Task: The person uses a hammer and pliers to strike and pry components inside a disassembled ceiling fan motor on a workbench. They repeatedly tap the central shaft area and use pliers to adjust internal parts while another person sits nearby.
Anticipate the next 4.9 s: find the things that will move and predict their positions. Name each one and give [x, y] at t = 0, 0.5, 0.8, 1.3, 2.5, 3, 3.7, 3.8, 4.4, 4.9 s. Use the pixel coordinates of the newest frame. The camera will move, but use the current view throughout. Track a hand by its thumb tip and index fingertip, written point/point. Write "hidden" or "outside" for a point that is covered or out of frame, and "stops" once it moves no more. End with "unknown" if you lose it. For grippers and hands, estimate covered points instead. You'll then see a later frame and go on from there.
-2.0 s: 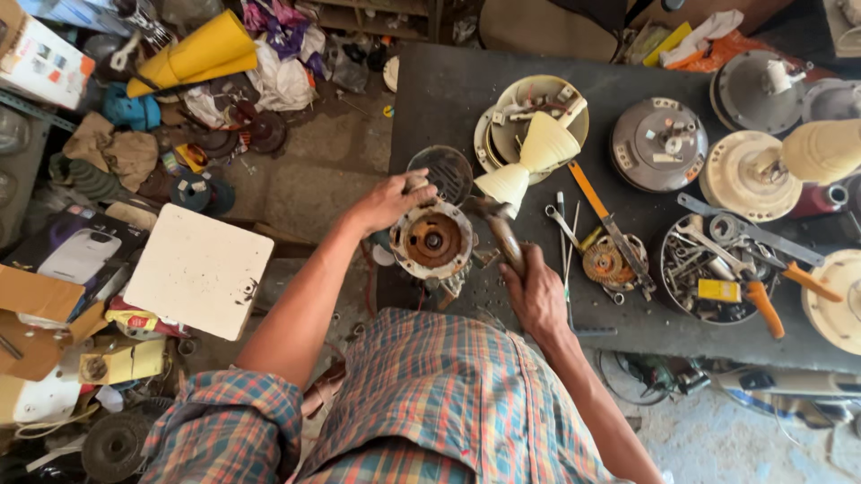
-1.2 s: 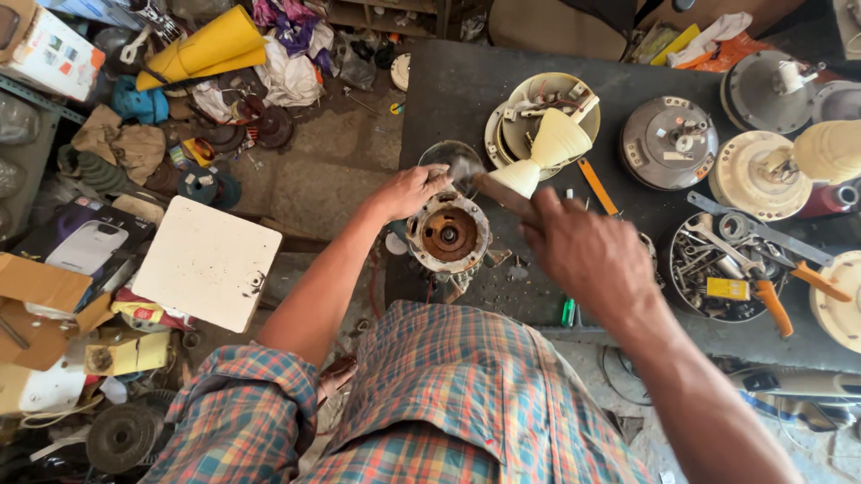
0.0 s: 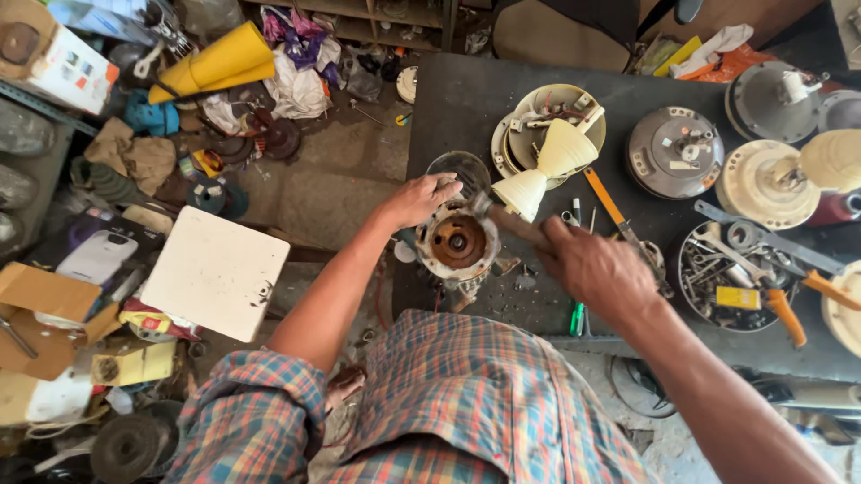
wooden-handled hammer: [517, 227] [545, 205] [556, 206] [484, 243] [478, 278] [522, 191] [497, 169] [502, 207] [498, 258] [491, 251]
right hand: [546, 254]/[569, 251] [548, 244]/[569, 247] [553, 247]/[563, 252] [515, 291]/[521, 256] [509, 291]/[472, 254] [542, 242]/[551, 186] [529, 217]/[519, 150] [530, 248]/[504, 197] [534, 280]/[505, 254] [538, 291]/[504, 256]

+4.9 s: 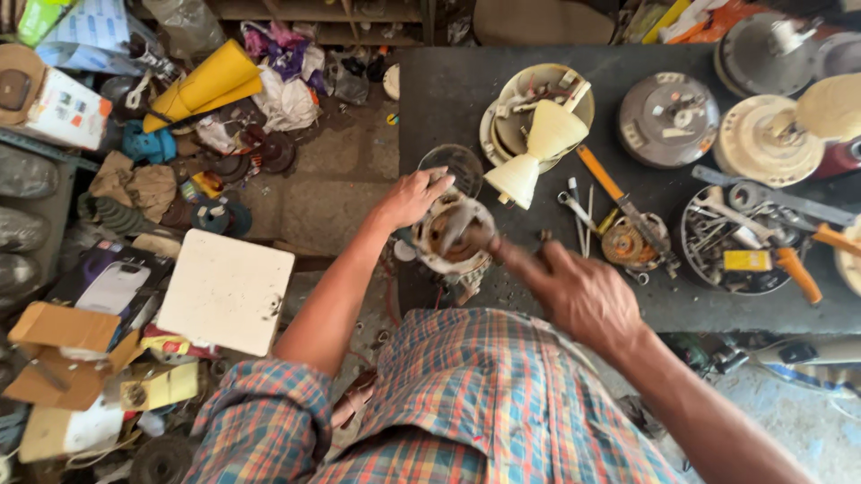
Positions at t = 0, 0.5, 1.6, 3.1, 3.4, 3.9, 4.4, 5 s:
wooden-handled hammer: [488, 242] [501, 200] [537, 217] [496, 199] [490, 197] [486, 169] [515, 197] [494, 254]
right hand: [539, 278]/[501, 245] [534, 242]/[523, 197] [542, 249]/[556, 202] [533, 234]/[516, 195] [534, 226]/[509, 190] [523, 219]/[511, 162] [541, 235]/[532, 189] [537, 296]/[513, 259]

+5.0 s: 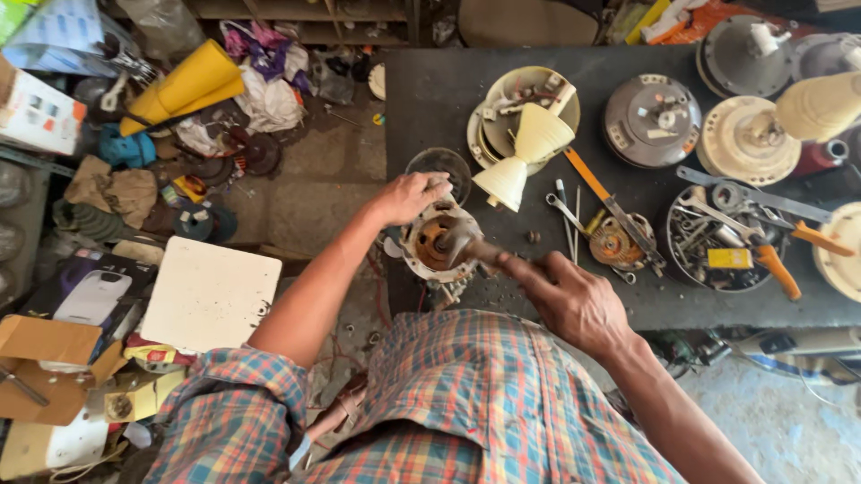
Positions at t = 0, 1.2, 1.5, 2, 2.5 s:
wooden-handled hammer: [487, 253] [528, 193] [515, 206] [520, 181] [561, 244]
right hand: [531, 293]/[506, 257] [553, 241]/[553, 197] [542, 240]/[525, 191] [545, 226]/[530, 185] [573, 284]/[577, 246]

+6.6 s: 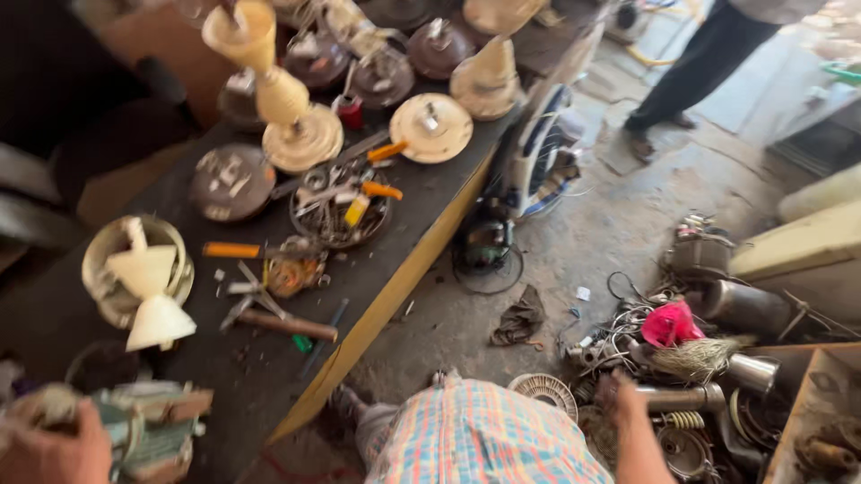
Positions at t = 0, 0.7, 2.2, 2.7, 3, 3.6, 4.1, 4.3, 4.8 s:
wooden-handled hammer: [280, 323] [280, 323] [280, 323] [280, 323] [280, 323] [272, 317] [237, 299] [173, 348] [139, 330]
rusty finned motor housing: [128, 430] [138, 435] [156, 437] [155, 457] [145, 458] [175, 436] [185, 419] stops
left hand: [78, 394]/outside [101, 404]/outside [127, 406]/[21, 445] [106, 448]/[30, 483] [69, 482]/outside [99, 455]/outside [116, 431]/[94, 471] [121, 431]/[101, 471] [122, 433]/[101, 474]
right hand: [612, 355]/[605, 354] [559, 343]/[555, 339] [511, 351]/[508, 347] [445, 332]/[438, 329] [412, 293]/[410, 287] [318, 323]/[298, 300] [276, 305]/[285, 299] [218, 341]/[239, 330] [196, 330]/[214, 323]

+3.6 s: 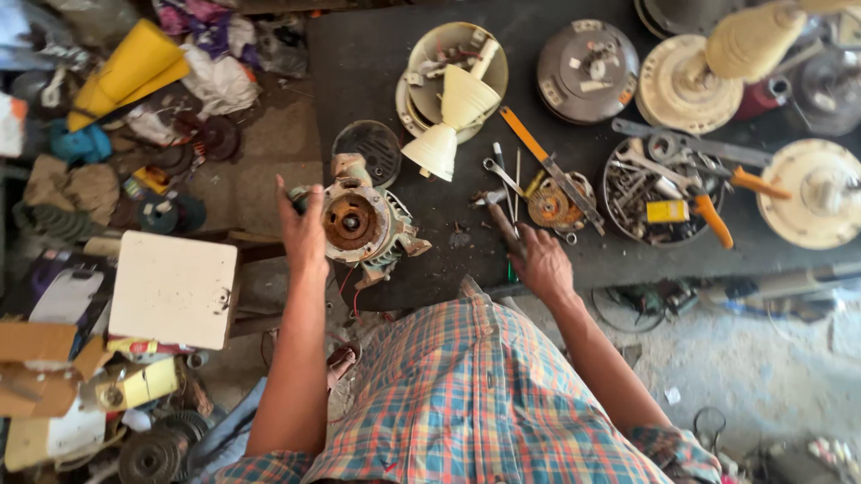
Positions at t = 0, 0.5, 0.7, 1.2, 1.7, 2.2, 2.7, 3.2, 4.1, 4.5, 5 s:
wooden-handled hammer: [504, 226] [516, 197] [453, 195] [446, 149] [425, 183] [399, 224] [389, 238] [374, 199] [361, 160] [330, 125] [349, 167]
left hand: [317, 189]/[278, 177] [337, 180]/[293, 180] [338, 183]/[296, 184] [339, 186]/[295, 188] [342, 185]/[296, 184] [333, 187]/[289, 197] [326, 195]/[284, 208] [327, 194]/[282, 210] [326, 192]/[286, 207] [333, 191]/[291, 197] [334, 189]/[289, 193]
right hand: [514, 257]/[522, 224] [521, 223]/[524, 220] [469, 213]/[483, 215] [463, 182]/[472, 185] [449, 206]/[460, 187] [470, 228]/[417, 220] [449, 221]/[394, 234] [452, 209]/[389, 197] [423, 182]/[387, 137] [406, 144]/[366, 124] [396, 162]/[370, 149]

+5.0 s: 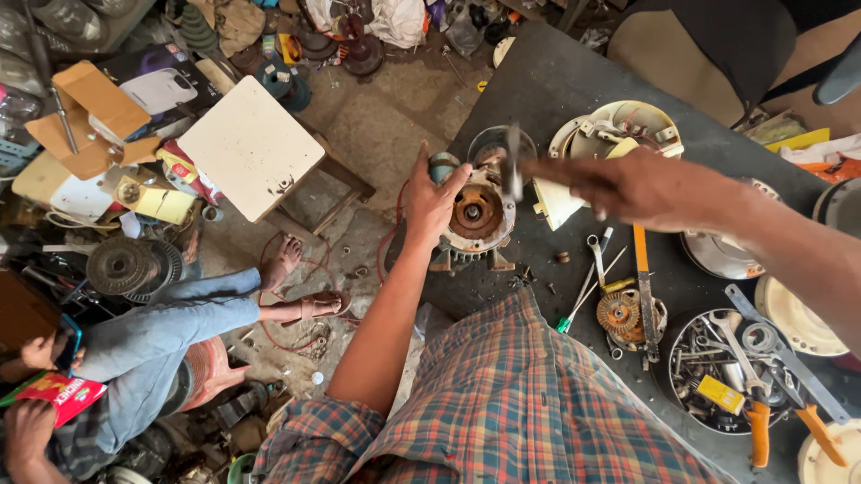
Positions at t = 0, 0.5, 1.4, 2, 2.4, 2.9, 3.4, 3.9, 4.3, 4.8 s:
wooden-handled hammer: [549, 169] [576, 120] [604, 100] [556, 213] [524, 247] [518, 258] [530, 229] [600, 181] [561, 213] [610, 173]
right hand: [570, 188]/[550, 158] [594, 182]/[569, 146] [616, 161]/[613, 132] [580, 264]/[559, 207] [577, 279]/[524, 245] [570, 275]/[519, 245] [574, 273]/[532, 229] [595, 240]/[595, 185] [585, 237]/[594, 191] [604, 225]/[623, 172]

